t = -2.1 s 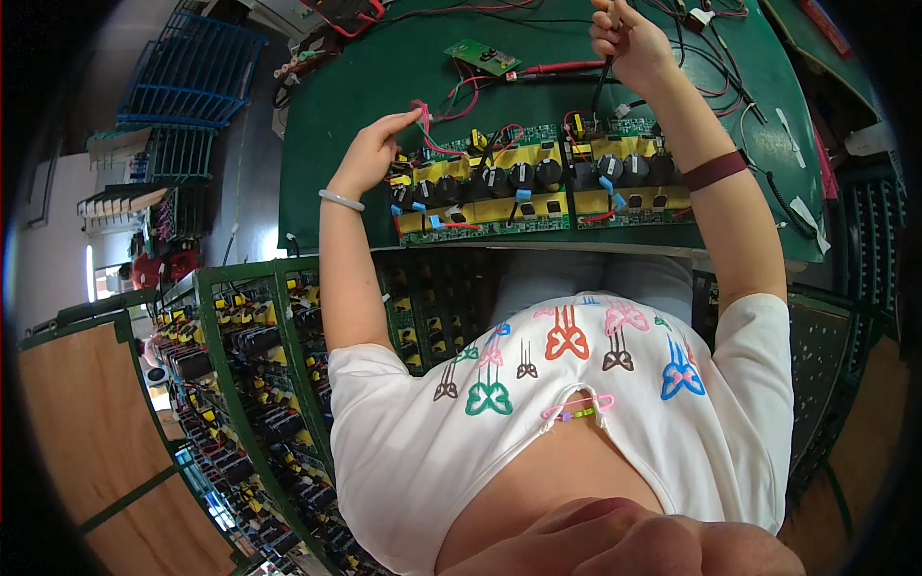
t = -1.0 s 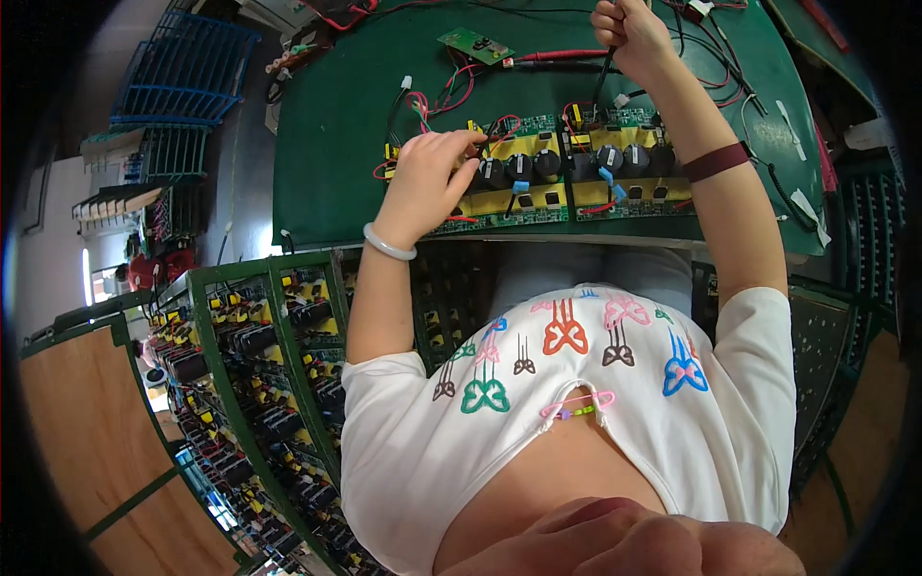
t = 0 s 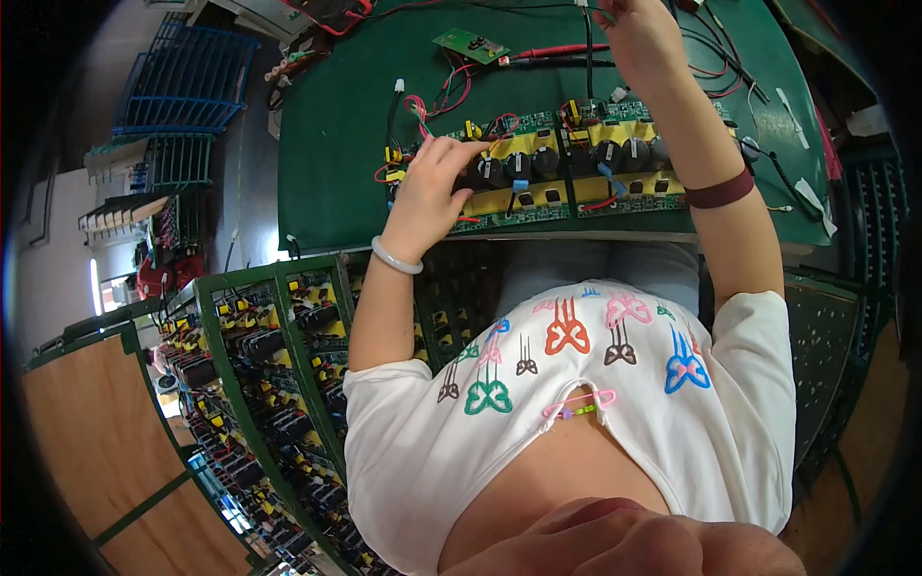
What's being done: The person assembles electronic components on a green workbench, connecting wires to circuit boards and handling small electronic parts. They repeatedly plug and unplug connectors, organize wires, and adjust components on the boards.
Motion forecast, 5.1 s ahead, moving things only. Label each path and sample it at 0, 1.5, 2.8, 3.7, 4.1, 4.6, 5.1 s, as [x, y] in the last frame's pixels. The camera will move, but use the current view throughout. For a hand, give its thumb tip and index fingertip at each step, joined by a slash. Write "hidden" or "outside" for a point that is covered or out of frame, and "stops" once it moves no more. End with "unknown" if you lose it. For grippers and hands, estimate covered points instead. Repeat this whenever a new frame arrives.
white test connector with thin leads: [599, 9] [558, 74] [555, 83] [511, 37] stops
black cable with white plug: [490, 132] [500, 108] [510, 120] [484, 81] stops
left hand: [465, 191]/[485, 148] [518, 100]/[518, 92] [532, 103]/[533, 102] [488, 66]/[491, 44] [524, 246]/[540, 212] [511, 262]/[520, 229] [542, 262]/[555, 232]
right hand: outside [576, 70]/[551, 60] [567, 80]/[549, 71] [788, 77]/[774, 70] [694, 7]/outside outside [763, 87]/[768, 79]

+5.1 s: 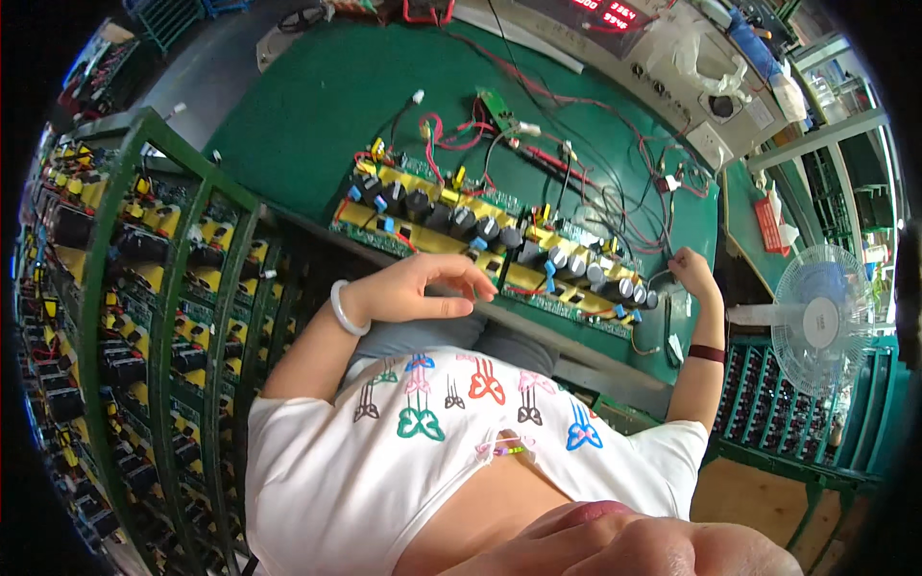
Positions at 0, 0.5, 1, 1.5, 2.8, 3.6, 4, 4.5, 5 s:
black test probe with yellow ground lead: [668, 310] [741, 266] [727, 257] [535, 311] [490, 327] [500, 332] [496, 339] [490, 338] [535, 322]
left hand: [468, 314]/[487, 295] [605, 350]/[641, 298] [516, 349]/[530, 353] [426, 281]/[429, 265] [428, 281]/[436, 276] stops
right hand: [673, 262]/[679, 259] [751, 262]/[736, 250] [736, 276]/[718, 255] [500, 300]/[503, 284] [470, 305]/[476, 289] [495, 308]/[504, 297] [491, 310]/[498, 299] [487, 307]/[493, 298] [527, 290]/[533, 281]

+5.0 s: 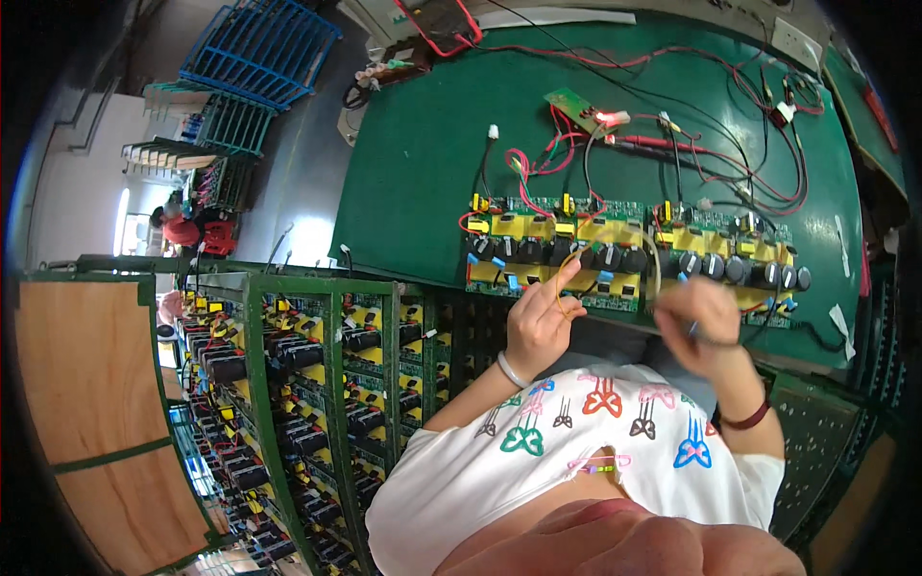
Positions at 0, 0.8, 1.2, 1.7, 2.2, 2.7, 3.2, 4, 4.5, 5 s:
black test probe with yellow ground lead: [689, 328] [658, 170] [658, 168] [663, 167] [646, 175] [645, 182] [645, 178] [769, 220] [784, 200] [740, 218]
left hand: [576, 310]/[574, 307] [574, 310]/[569, 308] [574, 310]/[573, 307] [576, 312]/[571, 308] [576, 310]/[573, 307] [577, 309]/[574, 309] [578, 306]/[572, 306] [766, 289]/[766, 273] [762, 225]/[758, 212] [605, 171]/[603, 147]
right hand: [663, 310]/[665, 303] [643, 191]/[651, 178] [646, 195]/[652, 181] [647, 190]/[654, 176] [630, 194]/[631, 186] [631, 197]/[631, 193] [628, 197]/[630, 188] [771, 115]/[777, 102] [763, 110]/[778, 92] [741, 93]/[731, 69]

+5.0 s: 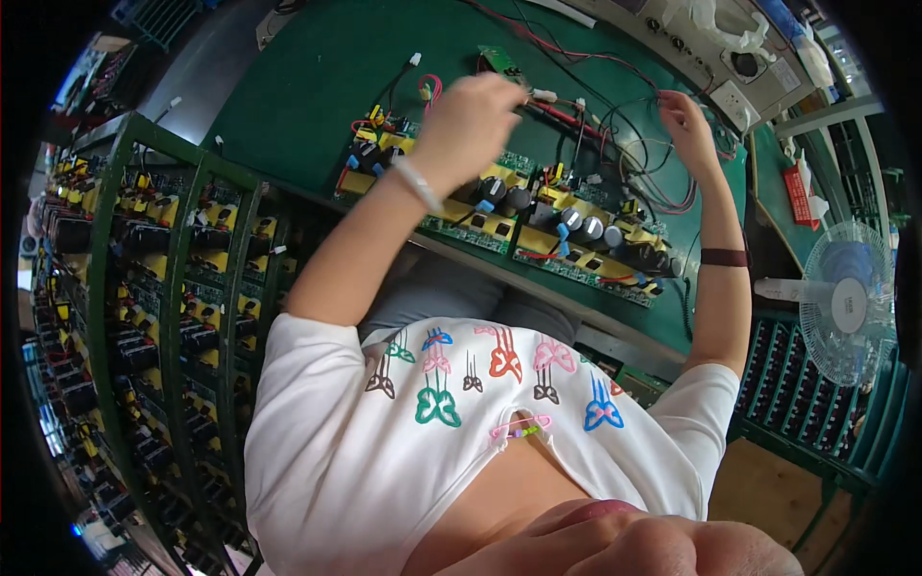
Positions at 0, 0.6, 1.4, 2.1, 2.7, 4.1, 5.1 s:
white test connector with thin leads: [547, 96] [555, 84] [580, 60] hidden hidden hidden hidden
black cable with white plug: [500, 108] [508, 109] [461, 94] hidden hidden hidden hidden
black cable with white plug: [395, 82] [395, 82] [368, 102] hidden hidden [381, 67] hidden
left hand: [515, 118]/[520, 98] [443, 140]/[458, 130] [353, 101]/[355, 101] [350, 122]/[352, 123] [360, 115]/[357, 119] [406, 91]/[387, 88] [447, 95]/[446, 91]
right hand: [661, 113]/[662, 93] [551, 88]/[555, 80] [575, 81]/[580, 65] [537, 110]/[541, 98] [538, 112]/[542, 99] [533, 115]/[536, 104] [488, 115]/[507, 95]

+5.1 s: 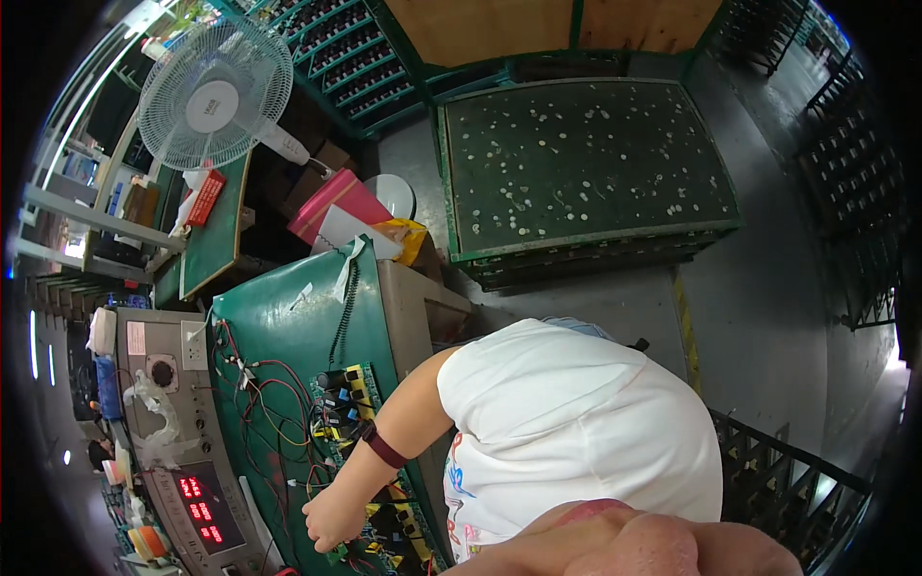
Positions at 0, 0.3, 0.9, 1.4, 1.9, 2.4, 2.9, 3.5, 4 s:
white test connector with thin leads: hidden hidden hidden hidden [374, 551] [374, 547] [376, 546] [371, 544] [340, 546]
black cable with white plug: hidden hidden hidden hidden outside outside [389, 575] [385, 571] [365, 566]
left hand: [359, 548]/[357, 549] [356, 543]/[354, 543] [355, 544]/[355, 542] [375, 564]/[370, 562] [381, 569]/[364, 571] [380, 565]/[372, 572] [383, 562]/[373, 569] [380, 562]/[370, 567] outside/[358, 575]
right hand: [349, 543]/[331, 539] [351, 543]/[333, 539] [348, 549]/[337, 547] [384, 553]/[375, 565] [371, 557]/[360, 566] [370, 554]/[360, 562] [370, 554]/[365, 560] [367, 552]/[354, 563] [265, 420]/[255, 420]

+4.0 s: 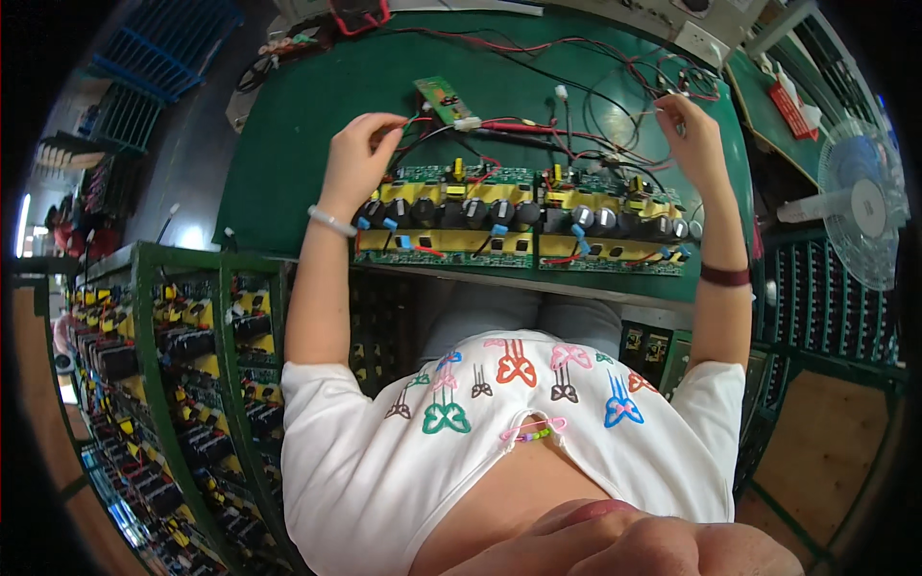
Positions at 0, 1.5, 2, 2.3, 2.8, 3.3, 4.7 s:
black test probe with yellow ground lead: [641, 167] [727, 65] [739, 71] [708, 107] [507, 239] [482, 274] [460, 290]
left hand: [397, 130]/[399, 119] [443, 229]/[454, 212] [634, 226]/[636, 211] [451, 281]/[456, 272] [366, 270]/[356, 254] [384, 271]/[377, 260] [387, 271]/[384, 259]
right hand: [659, 115]/[660, 101] [729, 68]/[731, 69] [731, 34]/[715, 45] [725, 85]/[695, 83] [464, 266]/[471, 245] [440, 278]/[439, 264] [432, 281]/[426, 271]

